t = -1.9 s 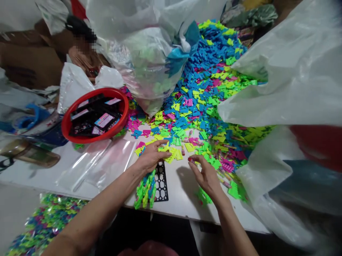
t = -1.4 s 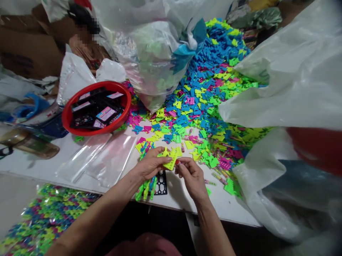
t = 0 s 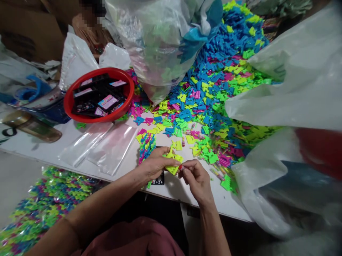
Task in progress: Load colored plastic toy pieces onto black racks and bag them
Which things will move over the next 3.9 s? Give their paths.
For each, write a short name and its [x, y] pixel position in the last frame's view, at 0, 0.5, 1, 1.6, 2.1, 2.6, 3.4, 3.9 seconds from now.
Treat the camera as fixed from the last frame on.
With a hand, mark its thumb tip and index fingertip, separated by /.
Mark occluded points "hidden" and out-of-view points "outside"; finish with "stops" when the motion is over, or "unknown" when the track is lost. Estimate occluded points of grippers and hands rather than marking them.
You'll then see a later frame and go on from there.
yellow plastic toy piece: [173, 163] [171, 161] [173, 146] hidden hidden hidden hidden hidden
blue plastic toy piece: hidden [169, 130] [169, 130] [169, 130] [169, 130] [173, 135] [181, 145] [183, 150]
small patterned tube: hidden hidden hidden hidden hidden [189, 143] [190, 152] [192, 157]
left hand: [182, 165]/[177, 154] [177, 163]/[171, 157] [177, 151]/[176, 146] [167, 137]/[165, 133] [166, 130]/[165, 130] unknown
right hand: [182, 168]/[182, 168] [179, 166]/[179, 168] [174, 158]/[175, 157] [159, 147]/[156, 145] [185, 143]/[182, 144] [188, 141]/[185, 142] [187, 151]/[183, 150] [193, 158]/[190, 155]

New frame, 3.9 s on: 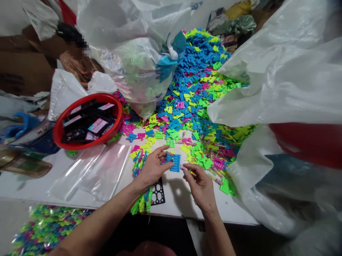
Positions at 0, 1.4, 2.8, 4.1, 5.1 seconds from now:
blue plastic toy piece: [174, 162] [170, 173] [167, 176] [168, 170] hidden
small patterned tube: [184, 168] [177, 178] [175, 182] hidden hidden
left hand: [175, 164]/[170, 146] [176, 177]/[173, 170] [172, 176]/[169, 172] [154, 155]/[155, 148] [157, 154]/[155, 155]
right hand: [184, 169]/[182, 166] [180, 178]/[178, 180] [178, 178]/[176, 182] [156, 173]/[157, 172] [180, 158]/[176, 158]

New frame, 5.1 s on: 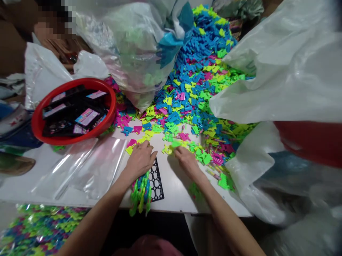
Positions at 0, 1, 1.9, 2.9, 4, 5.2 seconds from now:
green plastic toy piece: [176, 144] [156, 169] hidden hidden hidden hidden
pink plastic toy piece: [184, 137] [184, 137] [184, 137] [196, 133] [174, 163] [158, 177]
small patterned tube: hidden hidden hidden [205, 153] [181, 169] hidden
left hand: [155, 152]/[152, 152] [158, 154]/[154, 151] [166, 153]/[160, 143] [203, 146]/[194, 138] [183, 164]/[175, 162] [175, 145]/[174, 136]
right hand: [179, 154]/[174, 154] [154, 175]/[154, 174] [179, 162]/[177, 162] [205, 155]/[202, 152] [184, 171]/[179, 165] [181, 131]/[181, 128]

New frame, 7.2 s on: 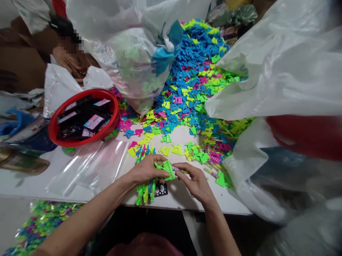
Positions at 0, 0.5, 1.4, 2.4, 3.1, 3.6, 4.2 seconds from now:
green plastic toy piece: [166, 169] [169, 174] [168, 180] hidden hidden hidden hidden
green plastic toy piece: hidden hidden hidden hidden hidden [188, 158] [165, 181]
small patterned tube: [176, 169] [179, 174] [178, 180] hidden hidden hidden hidden
left hand: [173, 175]/[170, 166] [177, 179]/[172, 169] [178, 175]/[173, 173] [168, 184]/[170, 175] [164, 172]/[165, 168] [164, 171]/[166, 167] [170, 184]/[171, 170]
right hand: [177, 171]/[173, 166] [178, 174]/[173, 173] [176, 180]/[172, 179] [158, 185]/[154, 179] [200, 155]/[203, 153] [178, 164]/[182, 159] [163, 187]/[161, 186]

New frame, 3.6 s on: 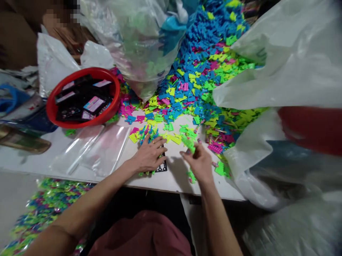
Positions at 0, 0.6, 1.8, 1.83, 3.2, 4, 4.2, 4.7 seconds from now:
green plastic toy piece: [190, 145] [165, 165] hidden hidden hidden hidden hidden hidden
yellow plastic toy piece: hidden hidden [178, 144] [175, 147] [165, 138] hidden hidden hidden
blue plastic toy piece: hidden hidden hidden hidden [193, 113] [199, 115] [192, 115] [165, 142]
left hand: [165, 156]/[167, 152] [171, 168]/[172, 155] [160, 166]/[163, 163] [160, 166]/[162, 162] [162, 128]/[159, 125] [159, 128]/[158, 132] [159, 129]/[159, 131] [162, 131]/[160, 133]
right hand: [180, 150]/[184, 146] [162, 171]/[160, 170] [183, 152]/[185, 143] [182, 155]/[183, 146] [158, 139]/[158, 138] [202, 121]/[202, 119] [193, 127]/[195, 123] [158, 147]/[157, 146]

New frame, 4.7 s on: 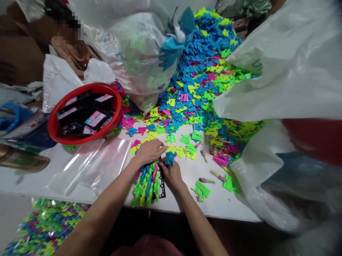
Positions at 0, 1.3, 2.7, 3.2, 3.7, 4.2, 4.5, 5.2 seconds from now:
blue plastic toy piece: [170, 158] [173, 151] hidden hidden hidden hidden hidden hidden
yellow plastic toy piece: hidden hidden hidden hidden hidden [194, 136] [173, 159] hidden
left hand: [167, 145]/[164, 146] [159, 143]/[164, 140] [159, 139]/[163, 137] [164, 149]/[164, 147] [162, 145]/[162, 143] [162, 147]/[162, 146] [161, 147]/[162, 146] [166, 152]/[161, 144]
right hand: [162, 162]/[162, 160] [164, 156]/[163, 157] [163, 162]/[159, 161] [190, 148]/[186, 146] [204, 138]/[207, 130] [198, 141]/[198, 131] [176, 163]/[175, 162] [162, 165]/[158, 162]

